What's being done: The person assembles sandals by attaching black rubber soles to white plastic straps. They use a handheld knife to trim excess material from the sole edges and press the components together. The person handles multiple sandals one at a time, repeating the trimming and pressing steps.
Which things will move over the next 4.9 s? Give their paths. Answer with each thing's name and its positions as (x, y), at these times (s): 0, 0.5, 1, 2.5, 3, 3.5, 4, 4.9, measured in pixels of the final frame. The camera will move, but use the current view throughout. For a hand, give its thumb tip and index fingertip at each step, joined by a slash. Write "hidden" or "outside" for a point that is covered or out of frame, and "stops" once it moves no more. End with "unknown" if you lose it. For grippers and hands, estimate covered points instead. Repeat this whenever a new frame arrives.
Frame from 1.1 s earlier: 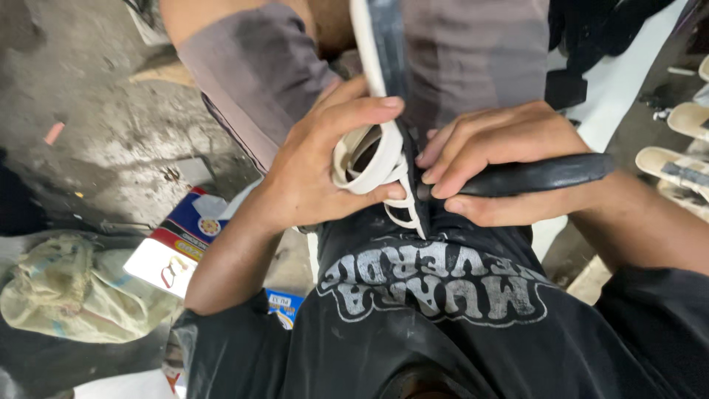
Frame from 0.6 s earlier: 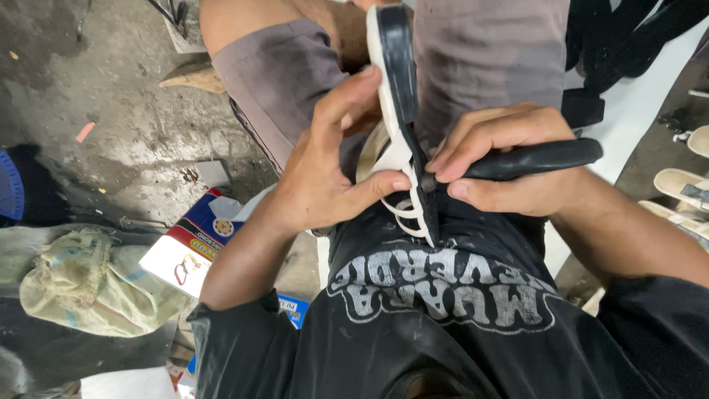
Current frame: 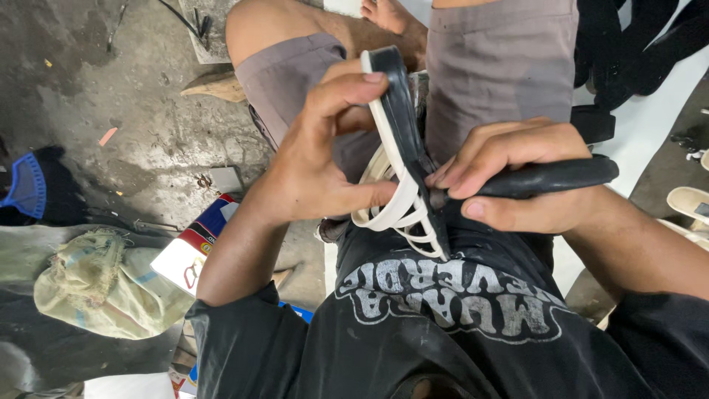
white strappy sandal with black sole: (403, 161) (406, 166) (415, 164) (372, 81) (463, 38) (448, 57) (431, 87) (357, 55)
black-handled hand tool: (525, 180) (537, 198) (558, 175) (437, 359) stops
left hand: (398, 191)/(369, 92) (404, 194)/(376, 109) (414, 191)/(393, 107) (433, 125)/(486, 17) (357, 45)/outside (389, 57)/(397, 24) (344, 53)/outside (245, 55)/outside
right hand: (466, 208)/(463, 195) (465, 222)/(458, 208) (470, 207)/(468, 195) (547, 124)/(539, 69) (590, 35)/(568, 12) (525, 83)/(539, 67) (499, 118)/(512, 99) (421, 108)/(412, 109)

